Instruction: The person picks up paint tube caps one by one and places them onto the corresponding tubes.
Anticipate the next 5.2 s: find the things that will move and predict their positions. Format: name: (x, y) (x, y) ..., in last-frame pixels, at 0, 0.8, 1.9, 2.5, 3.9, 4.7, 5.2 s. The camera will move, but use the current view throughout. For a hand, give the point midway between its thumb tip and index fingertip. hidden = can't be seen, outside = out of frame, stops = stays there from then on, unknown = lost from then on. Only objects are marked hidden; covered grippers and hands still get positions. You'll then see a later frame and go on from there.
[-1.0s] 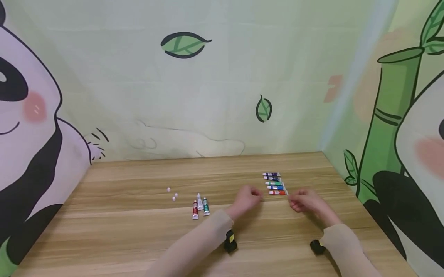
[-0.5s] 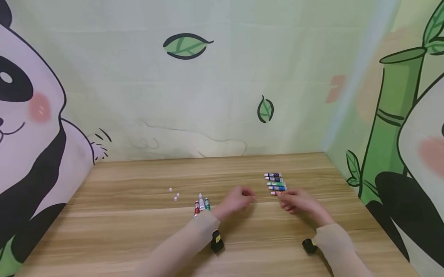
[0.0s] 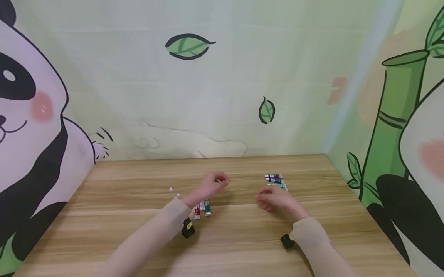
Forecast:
left hand: (226, 179) (174, 171) (167, 179) (172, 183) (175, 186) stops
right hand: (251, 192) (233, 192) (225, 194) (225, 194) (214, 198) (206, 204) (209, 203)

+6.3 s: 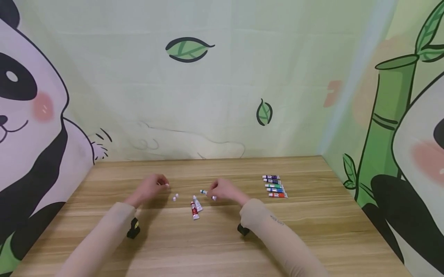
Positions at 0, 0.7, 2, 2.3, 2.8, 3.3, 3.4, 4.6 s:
small white tube cap: (167, 185) (171, 170) (188, 161) (196, 164) (203, 167) stops
teal green paint tube: (208, 195) (215, 177) (222, 166) (218, 170) (217, 171) (218, 169) (218, 168) (221, 166)
left hand: (170, 182) (174, 168) (189, 161) (197, 164) (203, 166) stops
right hand: (208, 190) (213, 174) (220, 165) (218, 168) (215, 170) (215, 168) (216, 168) (218, 165)

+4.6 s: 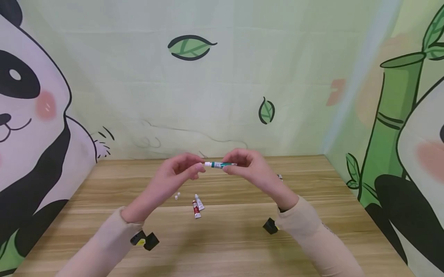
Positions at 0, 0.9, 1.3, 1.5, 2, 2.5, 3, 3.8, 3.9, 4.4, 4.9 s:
small white tube cap: (207, 164) (208, 166) (207, 168) (207, 168) (205, 170) (207, 170) (209, 172) (208, 173) stops
teal green paint tube: (223, 165) (223, 169) (223, 168) (223, 168) (221, 170) (222, 169) (224, 171) (223, 172) (223, 172) (222, 174) (221, 175)
left hand: (203, 163) (209, 165) (210, 164) (207, 167) (207, 169) (210, 168) (208, 170) stops
right hand: (220, 164) (220, 166) (220, 167) (220, 168) (217, 170) (218, 167) (221, 171) (219, 169) (220, 169) (220, 173) (217, 173)

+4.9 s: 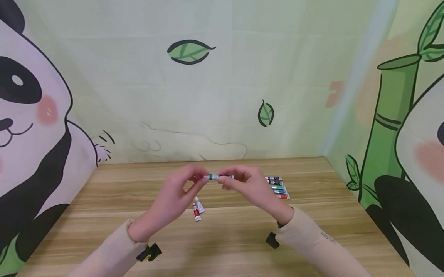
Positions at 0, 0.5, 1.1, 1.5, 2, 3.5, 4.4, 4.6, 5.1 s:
small white tube cap: (206, 177) (206, 179) (208, 179) (207, 178) (204, 178) (207, 179) (216, 178) (218, 179) (238, 177)
teal green paint tube: (221, 177) (222, 179) (222, 179) (221, 178) (218, 180) (220, 180) (228, 179) (230, 178) (249, 175)
left hand: (208, 176) (208, 176) (209, 178) (208, 175) (205, 175) (207, 176) (216, 177) (218, 176) (236, 175)
right hand: (217, 175) (217, 178) (218, 176) (216, 177) (216, 179) (220, 179) (229, 177) (231, 176) (248, 172)

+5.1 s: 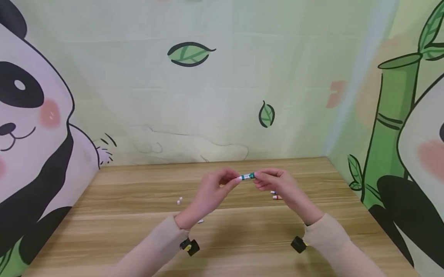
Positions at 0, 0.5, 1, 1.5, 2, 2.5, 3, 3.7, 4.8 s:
small white tube cap: (239, 178) (259, 184) (272, 192) (276, 197) (277, 200) stops
teal green paint tube: (250, 176) (270, 182) (282, 189) (285, 195) (285, 200) stops
left hand: (237, 176) (255, 182) (265, 189) (269, 195) (269, 197) stops
right hand: (249, 173) (268, 177) (281, 182) (284, 190) (285, 194) stops

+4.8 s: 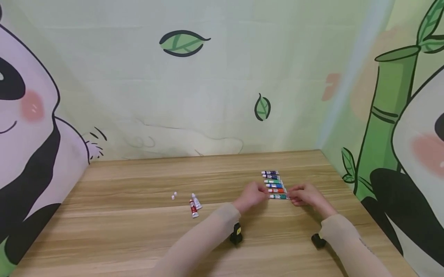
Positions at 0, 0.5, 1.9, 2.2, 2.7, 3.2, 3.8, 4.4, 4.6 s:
left hand: (262, 192) (240, 179) (170, 167) (171, 173) (175, 181) (178, 186) (180, 188) stops
right hand: (280, 189) (271, 182) (218, 173) (213, 178) (206, 186) (202, 190) (197, 195) (194, 197) (194, 198)

